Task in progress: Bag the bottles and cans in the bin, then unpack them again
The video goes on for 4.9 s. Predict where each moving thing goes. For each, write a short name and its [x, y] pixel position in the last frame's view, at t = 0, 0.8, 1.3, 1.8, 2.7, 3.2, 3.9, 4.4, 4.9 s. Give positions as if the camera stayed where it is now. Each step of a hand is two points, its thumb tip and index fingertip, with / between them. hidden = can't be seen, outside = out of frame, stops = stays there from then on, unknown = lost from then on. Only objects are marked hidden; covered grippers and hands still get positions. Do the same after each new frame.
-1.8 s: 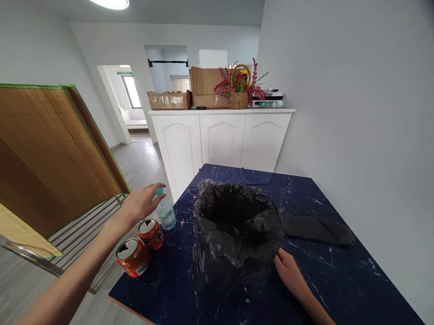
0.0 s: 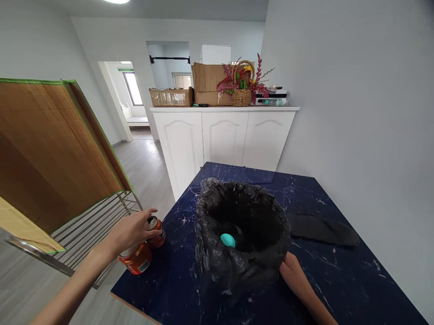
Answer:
orange soda can: [156, 234] [233, 208] [237, 206] stops
orange soda can: [136, 259] [136, 259] [140, 255] [142, 208] [250, 228] stops
left hand: [159, 229]/[158, 213] [235, 217]/[234, 183] [151, 239]/[146, 218] [148, 218]/[130, 192] [248, 213]/[250, 188] [181, 224]/[177, 214] [181, 247]/[182, 229] stops
right hand: [270, 246]/[264, 254] [270, 245]/[267, 261] [270, 245]/[268, 262] [270, 246]/[272, 264] [270, 245]/[264, 259] [270, 245]/[268, 260] [271, 247]/[264, 251] [271, 249]/[265, 254] [272, 252]/[271, 263]

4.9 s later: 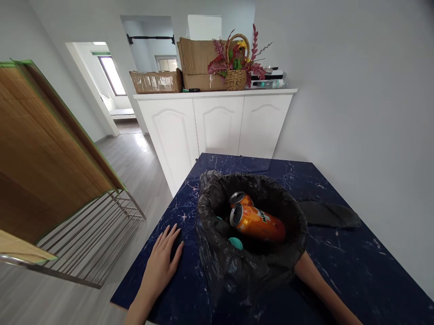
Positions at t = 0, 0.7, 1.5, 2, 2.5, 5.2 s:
black plastic trash bag: [250, 246] [249, 246] [240, 258] [257, 257] [274, 224] hidden
left hand: [182, 247]/[182, 228] [188, 233]/[205, 238] [197, 210]/[202, 205] [192, 200]/[192, 195] [213, 153]/[192, 168] outside
right hand: [278, 242]/[277, 254] [291, 227]/[278, 225] [294, 214]/[290, 217] [316, 207]/[316, 213] [331, 148]/[338, 156] unknown

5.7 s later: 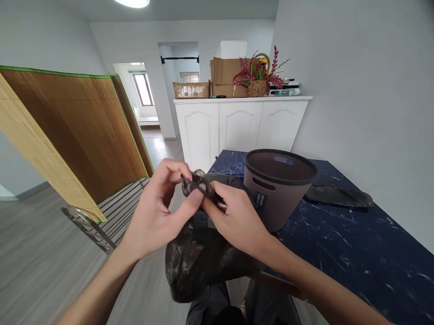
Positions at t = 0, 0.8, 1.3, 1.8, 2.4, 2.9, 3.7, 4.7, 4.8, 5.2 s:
black plastic trash bag: [207, 251] [222, 225] [239, 240] [231, 228] [231, 232] [227, 243] [227, 250] [226, 258] [229, 258] [227, 253]
left hand: [204, 191]/[188, 183] [179, 180]/[183, 188] [181, 181]/[170, 185] [181, 179]/[170, 182] [187, 178]/[182, 186] [220, 199]/[208, 221] [224, 210]/[224, 197] [207, 211]/[204, 222] [213, 218]/[215, 222] [226, 225]/[223, 214]
right hand: [199, 198]/[207, 209] [265, 178]/[261, 186] [320, 206]/[298, 210] [279, 227]/[273, 212] [267, 190]/[248, 190] [248, 186]/[238, 189] [216, 209]/[226, 222] [209, 257]/[204, 220] [198, 234]/[208, 230] [223, 191]/[211, 200]

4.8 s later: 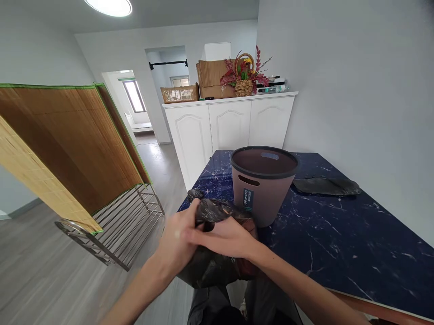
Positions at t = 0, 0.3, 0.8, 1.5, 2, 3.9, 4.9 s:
black plastic trash bag: [213, 257] [213, 253] [209, 250] [202, 244] [201, 239] [402, 192] [373, 206]
left hand: [200, 220]/[202, 223] [213, 226]/[210, 215] [194, 213]/[190, 234] unknown
right hand: [179, 236]/[191, 232] [206, 192]/[198, 203] [203, 220]/[205, 230] [217, 211]/[190, 191] [226, 222]/[206, 217] outside [311, 218]/[306, 212]

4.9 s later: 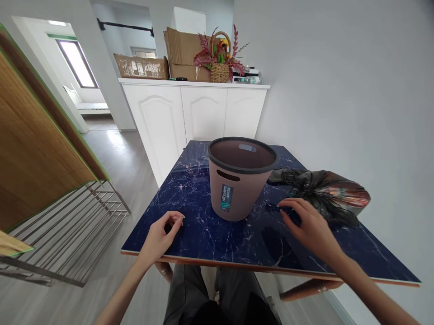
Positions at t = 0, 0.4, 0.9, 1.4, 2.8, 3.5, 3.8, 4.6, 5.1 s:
black plastic trash bag: [282, 177] [282, 177] [282, 177] [282, 177] [293, 226] [291, 270] [300, 269] [231, 259] [241, 278]
left hand: [186, 219]/[184, 220] [186, 218]/[184, 218] [192, 204]/[190, 207] [190, 207]/[189, 209] [191, 210]/[192, 211] [217, 236]/[217, 220] [251, 250]/[252, 245] [147, 164]/[140, 164] [224, 275]/[233, 264]
right hand: [283, 212]/[279, 206] [257, 202]/[255, 202] [256, 187]/[256, 183] [261, 186]/[267, 180] [324, 243]/[322, 237] [330, 254]/[304, 242] [299, 262]/[287, 247] [257, 245]/[252, 260] [264, 238]/[252, 232]

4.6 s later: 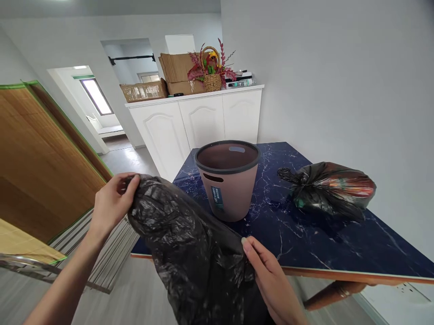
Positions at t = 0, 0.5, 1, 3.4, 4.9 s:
black plastic trash bag: [200, 253] [221, 272] [203, 264] [214, 181] [213, 174]
left hand: [140, 177]/[137, 177] [208, 271]/[217, 261] [136, 233]/[134, 234] unknown
right hand: [243, 242]/[242, 258] [254, 236]/[248, 232] unknown

